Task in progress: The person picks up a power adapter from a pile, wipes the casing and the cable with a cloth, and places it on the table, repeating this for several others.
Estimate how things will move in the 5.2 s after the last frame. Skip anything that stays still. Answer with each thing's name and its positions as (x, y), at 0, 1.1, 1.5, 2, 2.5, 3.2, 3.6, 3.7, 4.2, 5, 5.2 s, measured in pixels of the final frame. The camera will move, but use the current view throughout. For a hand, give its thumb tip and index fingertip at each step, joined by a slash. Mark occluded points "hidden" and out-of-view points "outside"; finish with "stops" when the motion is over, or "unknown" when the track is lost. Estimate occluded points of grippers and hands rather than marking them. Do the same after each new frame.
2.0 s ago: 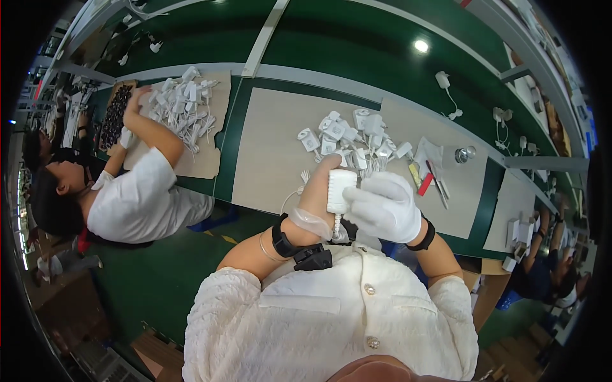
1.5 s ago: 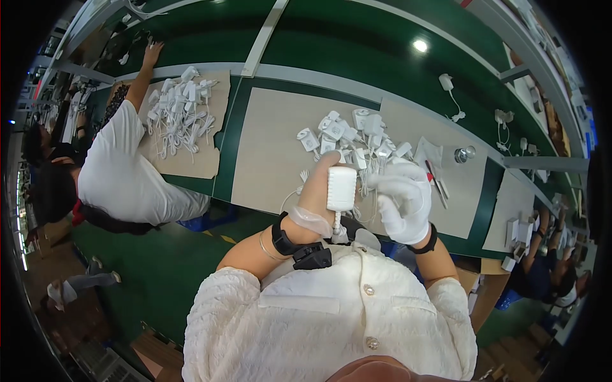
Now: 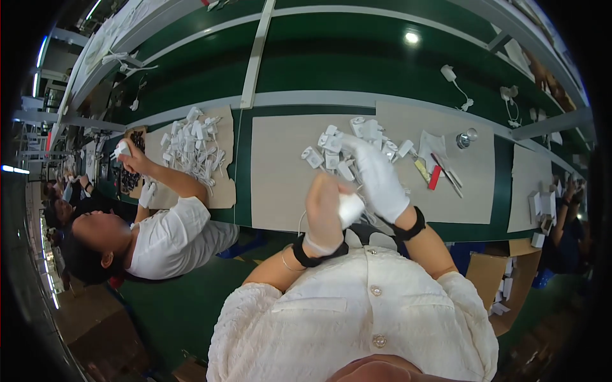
white power adapter with cable: (350, 208) (328, 182) (377, 105) (375, 107) (383, 156) (351, 166) (343, 179) (341, 184) (334, 182) (345, 187) (360, 185)
dark red and white toothbrush: (444, 169) (444, 169) (444, 169) (444, 169) (443, 169) (465, 141) (368, 174) (370, 180) (384, 174) (467, 151) (462, 156)
left hand: (336, 180)/(339, 181) (321, 153)/(334, 154) (310, 172)/(305, 164) (324, 135)/(336, 136) (325, 144)/(354, 152) (338, 145)/(356, 161) (333, 155)/(349, 167) (333, 157)/(349, 169) (329, 161)/(343, 172) (323, 161)/(339, 173) (323, 161)/(338, 175)
right hand: (358, 163)/(351, 140) (342, 203)/(351, 197) (394, 111)/(394, 111) (373, 131)/(375, 131) (449, 181)/(451, 175) (461, 166)/(465, 144) (395, 211)/(377, 188) (398, 209)/(381, 184) (404, 205)/(391, 177) (466, 169)/(469, 155) (466, 174)/(469, 160)

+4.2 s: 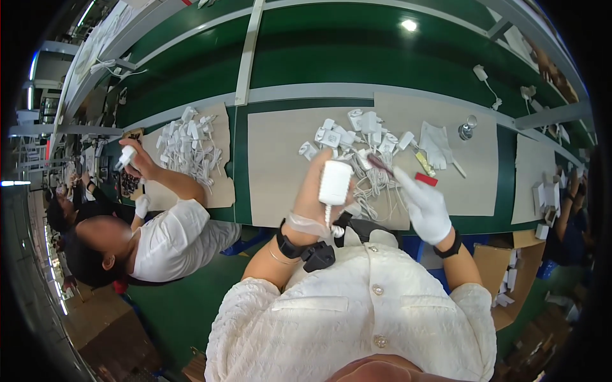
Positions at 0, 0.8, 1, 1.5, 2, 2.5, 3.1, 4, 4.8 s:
white power adapter with cable: (335, 182) (335, 187) (341, 185) (338, 187) (337, 189) (345, 158) (450, 52) stops
white power adapter with cable: (308, 151) (308, 151) (308, 151) (308, 151) (308, 151) (308, 151) (304, 149) (324, 188) (337, 166)
dark red and white toothbrush: (387, 169) (471, 143) (466, 148) (442, 141) (404, 146) (447, 155) stops
left hand: (329, 157)/(345, 169) (323, 158)/(340, 170) (322, 157)/(339, 172) (328, 157)/(345, 173) (324, 160)/(341, 171) (329, 137)/(338, 135) (311, 149)/(300, 143) (329, 199)/(323, 158) (353, 178)/(343, 142)
right hand: (409, 201)/(394, 172) (470, 162)/(474, 147) (470, 166)/(474, 152) (447, 172)/(447, 150) (419, 175)/(412, 150) (355, 176)/(352, 171) (394, 72)/(397, 71) (344, 205)/(344, 198) (363, 185)/(356, 198)

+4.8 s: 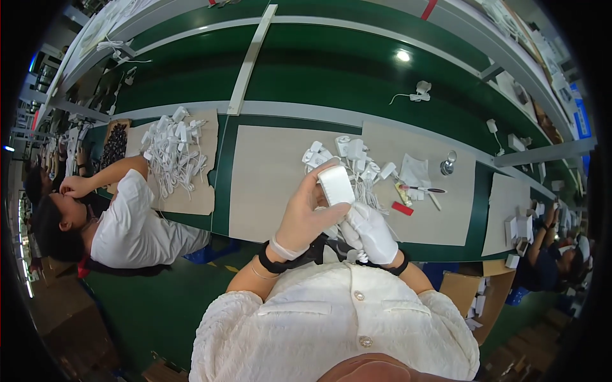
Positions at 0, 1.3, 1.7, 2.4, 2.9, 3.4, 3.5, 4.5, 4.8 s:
white power adapter with cable: (336, 186) (340, 195) (400, 109) (429, 84) stops
white power adapter with cable: hidden hidden (327, 160) (324, 163) (370, 183) (358, 172) (363, 174) (368, 160) (378, 110)
white power adapter with cable: hidden hidden hidden hidden (306, 164) (315, 182) (317, 184) (297, 187) (303, 195)
left hand: (342, 200)/(335, 165) (336, 204)/(335, 171) (309, 136)/(301, 140) (304, 159)/(311, 166) (309, 169)/(298, 165) (326, 191)/(327, 171) (327, 192)/(328, 173) (279, 169)/(312, 177) (285, 171)/(324, 174)
right hand: (350, 209)/(340, 220) (354, 210)/(341, 215) (390, 114)/(385, 121) (343, 177)/(342, 176) (387, 204)/(370, 222) (380, 190)/(374, 211) (383, 194)/(377, 214) (392, 175)/(400, 190) (397, 123)/(394, 130)

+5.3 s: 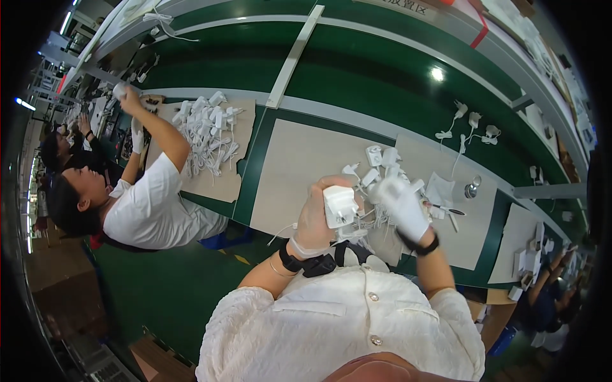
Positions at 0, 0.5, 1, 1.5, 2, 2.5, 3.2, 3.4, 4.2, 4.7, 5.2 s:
white power adapter with cable: (339, 205) (373, 202) (372, 203) (369, 214) (383, 190) (403, 224) (370, 214) (365, 217) (363, 209) (375, 165) (455, 123)
dark red and white toothbrush: (447, 209) (447, 209) (447, 209) (447, 209) (447, 209) (445, 203) (439, 192) (364, 234) (425, 188) (435, 190) (435, 190)
left hand: (312, 187)/(350, 183) (354, 185)/(367, 172) (361, 176)/(366, 196) (362, 188)/(376, 203) (358, 189)/(365, 173) (341, 181)/(370, 201) (345, 179)/(377, 202) (344, 183)/(376, 202) (337, 214)/(357, 177) (358, 177)/(357, 160) (343, 168)/(338, 158)
right hand: (379, 193)/(379, 188) (381, 225)/(369, 243) (392, 215)/(384, 238) (378, 222)/(367, 221) (359, 225)/(350, 231) (444, 212)/(445, 205) (439, 222)/(443, 197) (397, 252)/(377, 230) (430, 211)/(430, 189) (359, 193)/(356, 186) (405, 135)/(409, 133)

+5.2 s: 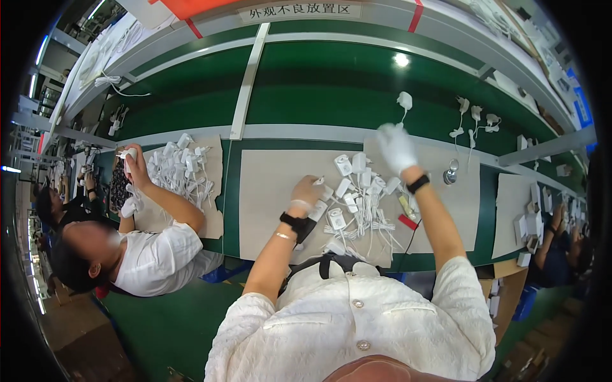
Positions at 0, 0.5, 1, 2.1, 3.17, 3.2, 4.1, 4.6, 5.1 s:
white power adapter with cable: (322, 188) (336, 221) (343, 209) (370, 219) (369, 120) stops
white power adapter with cable: hidden hidden hidden (323, 174) (292, 218) (293, 219) (292, 221) (305, 220) (294, 220)
white power adapter with cable: hidden hidden hidden hidden hidden hidden hidden (280, 240) (254, 240)
left hand: (322, 188)/(315, 178) (328, 225)/(337, 196) (323, 191)/(345, 197) (339, 180)/(334, 168) (296, 208)/(318, 188) (299, 211)/(318, 189) (337, 225)/(350, 225) (298, 207)/(317, 216) (283, 186)/(313, 200)
right hand: (378, 141)/(382, 137) (347, 227)/(347, 214) (367, 226)/(352, 251) (381, 227)/(368, 215) (319, 247)/(330, 238) (319, 246)/(330, 237) (372, 203)/(368, 209) (366, 210)/(356, 208) (320, 245)/(320, 229)

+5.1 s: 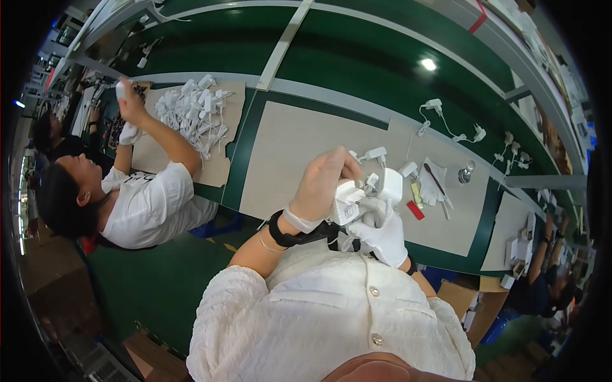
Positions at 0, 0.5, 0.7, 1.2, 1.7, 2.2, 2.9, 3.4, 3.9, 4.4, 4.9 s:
white power adapter with cable: (389, 186) (379, 190) (380, 191) (390, 183) (377, 183) (371, 168) (431, 89) (444, 77) stops
white power adapter with cable: (346, 202) (338, 194) (338, 197) (360, 176) (358, 168) (359, 169) (416, 85) (430, 79) stops
white power adapter with cable: (376, 154) (376, 154) (376, 154) (376, 154) (376, 154) (376, 154) (376, 154) (367, 142) (305, 160) (302, 172) (310, 145)
white power adapter with cable: (408, 169) (408, 169) (408, 169) (408, 169) (408, 169) (408, 169) (408, 169) (391, 160) (363, 159) (341, 189) (342, 178)
left hand: (336, 148)/(359, 172) (314, 143)/(342, 173) (315, 145)/(334, 176) (331, 145)/(357, 163) (346, 155)/(344, 167) (361, 179)/(359, 195) (349, 154)/(344, 136) (367, 147)/(368, 134) (325, 177)/(328, 161) (328, 194)/(326, 176) (331, 157)/(334, 153)
right hand: (351, 222)/(352, 205) (337, 228)/(343, 226) (334, 228)/(343, 227) (368, 195)/(355, 204) (379, 188)/(373, 196) (380, 187)/(367, 184) (422, 98)/(423, 104) (382, 161)/(392, 165) (368, 185)/(372, 177) (342, 211)/(349, 205) (369, 192)/(359, 207)

